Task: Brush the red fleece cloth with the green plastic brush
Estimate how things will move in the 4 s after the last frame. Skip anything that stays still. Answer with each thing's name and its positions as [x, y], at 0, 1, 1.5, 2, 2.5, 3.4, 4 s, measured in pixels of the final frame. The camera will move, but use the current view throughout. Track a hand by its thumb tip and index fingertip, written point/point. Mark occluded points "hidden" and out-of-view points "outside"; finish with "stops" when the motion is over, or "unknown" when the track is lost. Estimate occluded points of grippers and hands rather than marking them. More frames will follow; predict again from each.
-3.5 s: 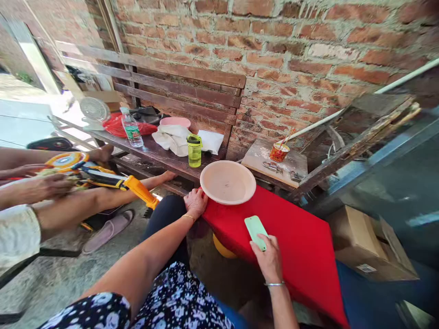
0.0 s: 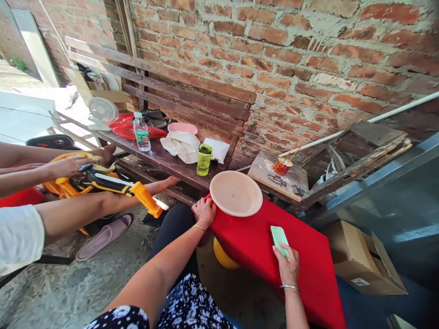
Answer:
green plastic brush: [280, 240] [276, 233] [305, 246] [265, 218] [301, 235] [272, 210] [341, 258]
right hand: [275, 245]/[279, 244] [271, 236]/[273, 235] [300, 249]/[304, 251] [260, 224]/[264, 221] [294, 236]/[300, 239] [267, 215]/[271, 214] [333, 255]/[338, 263]

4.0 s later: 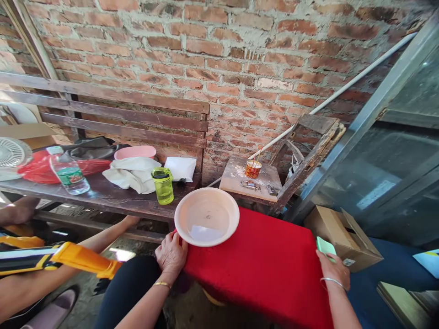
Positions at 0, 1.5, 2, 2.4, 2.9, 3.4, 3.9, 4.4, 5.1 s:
green plastic brush: [327, 249] [318, 257] [314, 256] [314, 254] [313, 253] [319, 257] [330, 263] [324, 260] [324, 261]
right hand: [319, 248]/[326, 254] [310, 258]/[318, 260] [308, 258]/[315, 258] [307, 258]/[313, 257] [306, 258]/[313, 256] [312, 259]/[321, 261] [323, 261]/[332, 268] [318, 261]/[326, 266] [320, 262]/[325, 265]

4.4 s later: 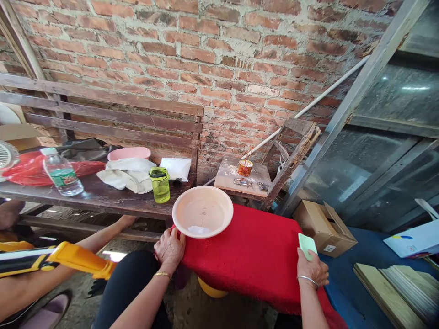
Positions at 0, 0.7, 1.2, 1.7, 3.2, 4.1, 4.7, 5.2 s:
green plastic brush: [307, 246] [308, 246] [317, 263] [313, 267] [236, 255] [283, 258] stops
right hand: [302, 246]/[310, 251] [304, 247]/[309, 250] [313, 267]/[318, 269] [313, 272]/[316, 272] [234, 267]/[239, 264] [278, 264]/[284, 264] [278, 262]/[287, 262] [275, 261]/[284, 262]

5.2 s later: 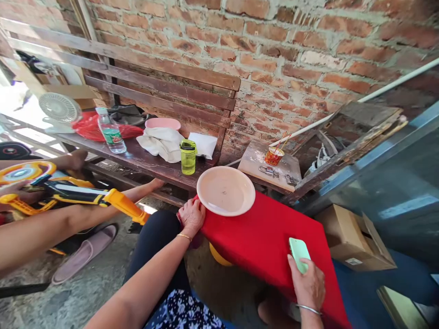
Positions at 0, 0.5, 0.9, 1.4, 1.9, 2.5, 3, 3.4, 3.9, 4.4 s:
green plastic brush: [300, 254] [241, 245] [329, 295] [375, 322] [345, 292] [248, 241] [337, 278] [251, 237] [330, 268] [291, 241]
right hand: [291, 257]/[300, 261] [242, 257]/[244, 252] [323, 299]/[330, 305] [362, 314]/[369, 323] [341, 289]/[342, 292] [247, 253]/[248, 244] [329, 278]/[333, 281] [248, 248]/[250, 241] [323, 268]/[327, 270] [290, 251]/[291, 248]

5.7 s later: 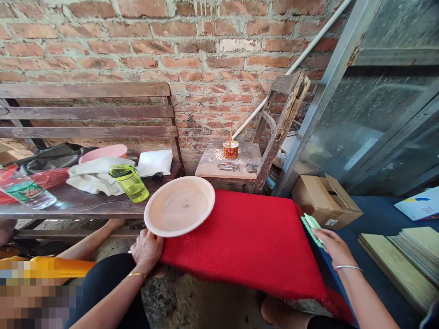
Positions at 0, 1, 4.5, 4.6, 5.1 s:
green plastic brush: [313, 229] [303, 217] [288, 249] [320, 257] [323, 261]
right hand: [314, 227]/[316, 231] [299, 218]/[305, 220] [289, 263]/[291, 259] [316, 267]/[320, 266] [321, 261]/[322, 259]

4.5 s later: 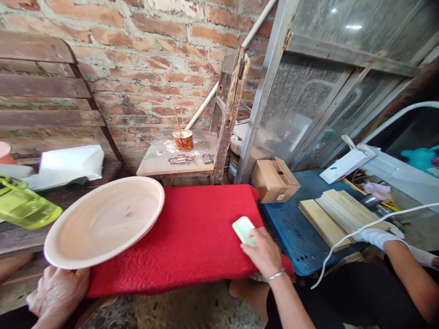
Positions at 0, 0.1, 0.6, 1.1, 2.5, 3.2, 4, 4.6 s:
green plastic brush: [245, 231] [270, 231] [273, 233] [268, 235] [294, 264] [240, 267] [218, 268] [203, 282]
left hand: [79, 264]/[72, 257] [80, 265]/[72, 259] [82, 263]/[73, 262] [86, 256]/[76, 260] [87, 255]/[83, 259] [86, 255]/[81, 259] [87, 255]/[83, 258] [87, 256]/[84, 256]
right hand: [245, 244]/[248, 240] [267, 240]/[271, 238] [271, 234]/[272, 231] [267, 244]/[270, 233] [276, 265]/[296, 263] [233, 276]/[249, 258] [221, 282]/[227, 256] [205, 293]/[213, 259]

